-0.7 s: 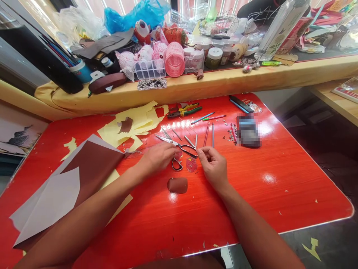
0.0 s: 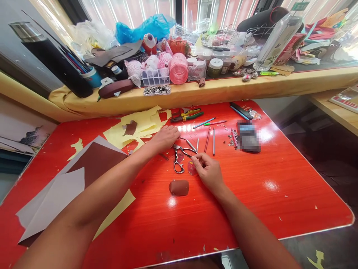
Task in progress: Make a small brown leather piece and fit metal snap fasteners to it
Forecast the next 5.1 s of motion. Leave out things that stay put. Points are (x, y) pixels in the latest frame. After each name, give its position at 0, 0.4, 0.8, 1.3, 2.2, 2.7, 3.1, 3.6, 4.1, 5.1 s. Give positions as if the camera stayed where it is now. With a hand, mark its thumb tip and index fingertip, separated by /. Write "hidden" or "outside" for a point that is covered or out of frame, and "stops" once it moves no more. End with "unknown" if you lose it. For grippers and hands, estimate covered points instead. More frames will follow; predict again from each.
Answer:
small brown leather piece: (179, 188) (179, 188) (179, 188) (179, 188) (179, 188) (179, 188) (165, 175) (163, 175) (162, 174) (172, 166)
thin metal punch rod: (173, 144) (169, 148) (165, 152) (165, 163) (156, 180) (172, 183) (153, 174) (153, 175) (152, 173) (179, 188)
left hand: (177, 137)/(177, 137) (179, 133)/(178, 135) (163, 154)/(168, 151) (171, 166)/(166, 167) (157, 183)/(158, 182) (174, 193)/(173, 186) (160, 182)/(158, 173) (156, 180)/(156, 173) (154, 177)/(154, 171) (178, 190)/(178, 188)
right hand: (193, 158)/(193, 164) (191, 159)/(193, 165) (189, 161)/(190, 166) (188, 161)/(188, 165) (178, 158)/(180, 160) (176, 158)/(180, 161) (173, 165)/(175, 166) (168, 168)/(172, 173) (167, 170)/(173, 177) (173, 162)/(180, 167)

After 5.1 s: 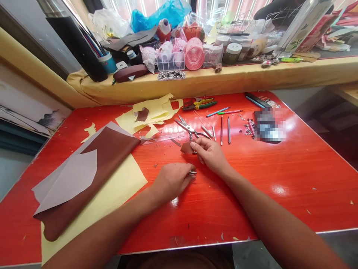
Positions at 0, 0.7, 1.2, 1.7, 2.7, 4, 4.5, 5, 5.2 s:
small brown leather piece: (187, 148) (172, 169) stops
thin metal punch rod: (192, 173) (175, 162) (161, 154) (161, 154) (163, 154) (166, 168) stops
left hand: (192, 175)/(192, 174) (173, 157)/(175, 164) (168, 159)/(160, 164) (166, 160)/(168, 160) (164, 161)/(163, 163) (164, 164)/(166, 166) stops
right hand: (190, 142)/(196, 150) (173, 163)/(177, 170) (177, 160)/(181, 166) (177, 159)/(180, 166) (173, 157)/(175, 162) stops

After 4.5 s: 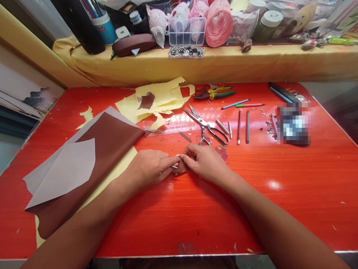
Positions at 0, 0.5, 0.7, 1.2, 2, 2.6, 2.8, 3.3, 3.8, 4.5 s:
thin metal punch rod: (175, 167) (175, 167) (175, 168) (174, 166) (171, 151) (170, 150) (170, 150) (175, 154) (175, 156) (176, 157)
left hand: (174, 163)/(175, 164) (174, 163)/(174, 164) (174, 163)/(174, 164) (173, 162)/(175, 163) (171, 159)/(177, 152) (168, 154)/(175, 149) (168, 151)/(172, 150) (173, 155)/(173, 158) (173, 156)/(173, 160) (174, 156)/(167, 163)

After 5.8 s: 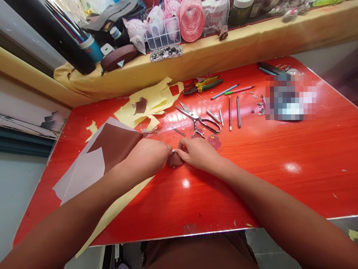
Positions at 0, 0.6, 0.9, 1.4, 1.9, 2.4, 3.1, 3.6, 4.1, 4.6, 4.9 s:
left hand: (160, 155)/(160, 160) (163, 154)/(163, 160) (163, 155)/(164, 160) (167, 153)/(166, 160) (169, 151)/(166, 157) (165, 151)/(165, 158) (166, 155)/(167, 160) (163, 154)/(165, 160) (170, 150)/(167, 157) (164, 154)/(167, 159) (166, 155)/(169, 160)

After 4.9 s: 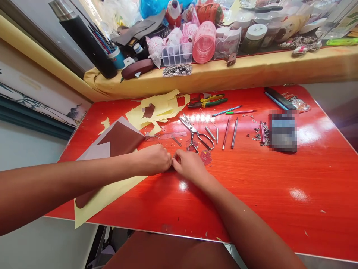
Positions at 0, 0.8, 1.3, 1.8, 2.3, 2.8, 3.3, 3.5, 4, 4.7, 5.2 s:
thin metal punch rod: hidden (167, 159) (162, 154) (167, 154) (165, 158) (168, 154) (169, 153) (169, 154) (169, 153) (164, 152) (164, 160)
left hand: (161, 160)/(162, 165) (165, 158)/(158, 166) (162, 157)/(162, 158) (167, 158)/(167, 161) (162, 159)/(159, 165) (166, 157)/(165, 156) (168, 158)/(167, 157) (168, 157)/(167, 158) (168, 158)/(167, 158) (161, 154)/(160, 159) (160, 158)/(154, 166)

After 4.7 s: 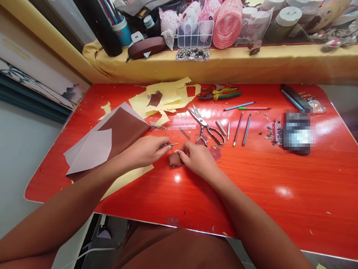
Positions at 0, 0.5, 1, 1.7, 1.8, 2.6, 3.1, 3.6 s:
thin metal punch rod: (173, 144) (172, 152) (174, 152) (175, 152) (175, 152) hidden hidden hidden
left hand: (170, 146)/(167, 152) (168, 151)/(161, 158) (171, 151)/(162, 158) (166, 153)/(161, 158) (165, 154)/(161, 159) (163, 158)/(165, 164) (166, 157)/(168, 162) (172, 155)/(169, 163)

